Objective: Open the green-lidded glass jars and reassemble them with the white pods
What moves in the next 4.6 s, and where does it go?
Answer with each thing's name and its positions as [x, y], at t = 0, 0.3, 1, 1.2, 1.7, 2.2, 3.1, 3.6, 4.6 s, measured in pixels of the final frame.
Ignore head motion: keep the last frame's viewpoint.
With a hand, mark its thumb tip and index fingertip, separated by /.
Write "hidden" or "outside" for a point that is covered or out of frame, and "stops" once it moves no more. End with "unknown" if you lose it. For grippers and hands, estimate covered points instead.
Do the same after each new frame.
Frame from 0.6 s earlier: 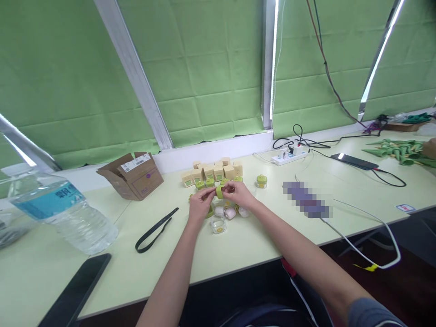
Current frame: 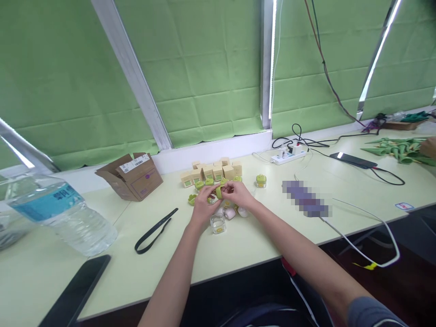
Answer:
green square jar lid: [219, 193] [219, 193] [217, 191] [211, 188] [210, 187] [210, 188] [213, 188] [224, 185] [229, 225]
left hand: [221, 199]/[220, 184] [222, 199]/[222, 186] [218, 198]/[218, 185] [214, 195]/[211, 183] [212, 194]/[210, 182] [212, 195]/[210, 182] [215, 195]/[213, 183] [218, 194]/[216, 184] [212, 193]/[215, 188]
right hand: [221, 194]/[222, 194] [223, 196]/[223, 195] [224, 193]/[224, 193] [225, 190]/[226, 190] [224, 188]/[226, 188] [230, 185]/[230, 184] [220, 191]/[218, 181] [223, 192]/[219, 179] [235, 231]/[231, 225]

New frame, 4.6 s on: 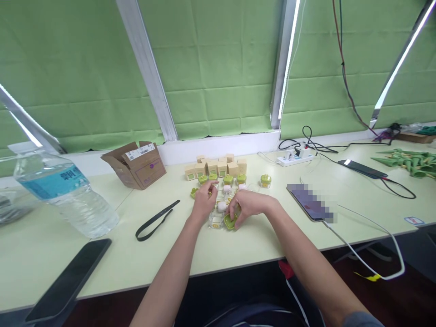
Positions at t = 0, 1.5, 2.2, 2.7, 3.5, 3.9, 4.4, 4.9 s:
green square jar lid: [266, 179] [263, 177] [234, 185] [223, 188] [220, 186] stops
small clear glass jar: [265, 184] [263, 183] [233, 191] [227, 191] stops
left hand: [216, 188]/[219, 183] [213, 188]/[218, 185] [227, 196]/[224, 181] [227, 195]/[225, 181] [225, 191]/[216, 185] [216, 185]/[216, 189] [218, 186]/[217, 190] [215, 184]/[215, 188]
right hand: [236, 228]/[233, 221] [260, 179]/[260, 170] [227, 188]/[227, 180] [227, 187]/[224, 177] [223, 198]/[220, 178] [222, 197]/[220, 178] stops

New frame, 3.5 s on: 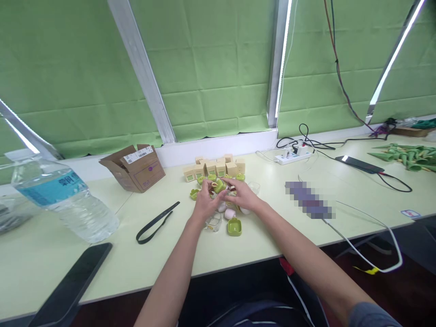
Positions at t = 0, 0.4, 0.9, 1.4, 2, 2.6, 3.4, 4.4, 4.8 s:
small clear glass jar: [225, 189] [226, 188] [226, 190] [225, 190] [224, 188] [235, 180] [251, 181] stops
left hand: [224, 191]/[215, 186] [215, 186]/[215, 190] [217, 187]/[217, 191] [214, 185]/[214, 189] [209, 183]/[210, 187] stops
right hand: [222, 198]/[219, 178] [221, 197]/[219, 179] [221, 196]/[218, 181] [221, 195]/[220, 182] [223, 193]/[221, 180] [230, 183]/[231, 171] [252, 172]/[253, 172] [249, 174]/[247, 173] [222, 191]/[220, 182]

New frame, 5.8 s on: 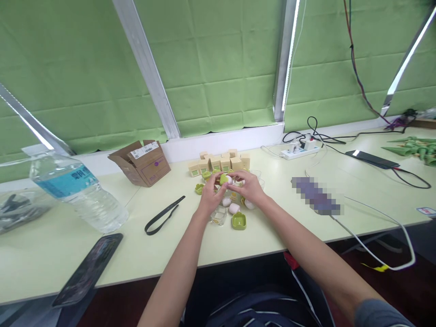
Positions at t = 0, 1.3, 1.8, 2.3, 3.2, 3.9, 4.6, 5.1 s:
green square jar lid: [223, 180] [221, 185] [223, 184] [225, 179] [225, 184] [226, 183] [213, 177] [213, 177]
white pod: [230, 181] [229, 185] [228, 184] [231, 181] [231, 181] [232, 180] [237, 175] [234, 175]
left hand: [227, 184]/[224, 174] [226, 184]/[226, 180] [223, 184]/[227, 180] [225, 183]/[228, 175] [230, 190]/[232, 176] [232, 189]/[230, 176] [219, 181]/[213, 171] [219, 181]/[213, 171]
right hand: [227, 185]/[227, 177] [225, 190]/[224, 181] [226, 188]/[224, 182] [228, 185]/[228, 178] [229, 181]/[228, 179] [230, 180]/[229, 179] [237, 174]/[235, 172] [234, 178]/[234, 170]

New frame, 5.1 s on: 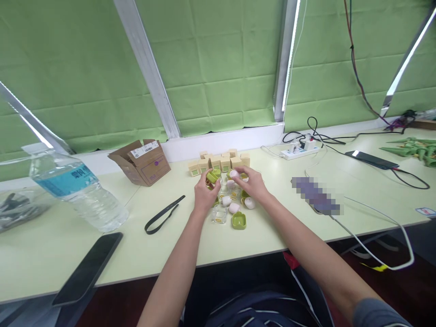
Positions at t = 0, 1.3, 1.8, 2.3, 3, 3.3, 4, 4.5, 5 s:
green square jar lid: [213, 176] [219, 180] [224, 182] [230, 179] stops
left hand: [219, 181]/[213, 171] [225, 184]/[221, 171] [229, 189]/[228, 173] [225, 183]/[224, 177] [224, 183]/[225, 181] [225, 184]/[227, 182] [224, 183]/[225, 182] [227, 184]/[226, 178] [230, 186]/[230, 177]
right hand: [234, 177]/[234, 170] [232, 179]/[227, 178] [229, 184]/[226, 183] [232, 179]/[231, 184] [231, 183]/[229, 185] [229, 185]/[228, 185] [229, 186]/[227, 186] [231, 183]/[229, 183] [230, 185]/[230, 186]

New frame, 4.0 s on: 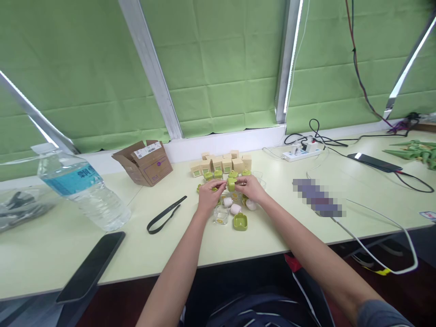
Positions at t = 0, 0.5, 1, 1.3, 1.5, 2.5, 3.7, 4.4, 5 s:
green square jar lid: [232, 183] [232, 181] [230, 182] [229, 182] [228, 183] [214, 185] [215, 185] [207, 182] [194, 189]
left hand: [226, 184]/[227, 183] [228, 185]/[228, 179] [232, 187]/[232, 178] [231, 187]/[231, 179] [231, 187]/[232, 180] [220, 181]/[223, 179] [221, 182]/[224, 180] [216, 179]/[211, 176] [196, 184]/[196, 187]
right hand: [231, 187]/[229, 187] [233, 184]/[231, 184] [232, 186]/[232, 188] [232, 186]/[233, 188] [232, 188]/[232, 188] [240, 176]/[243, 177] stops

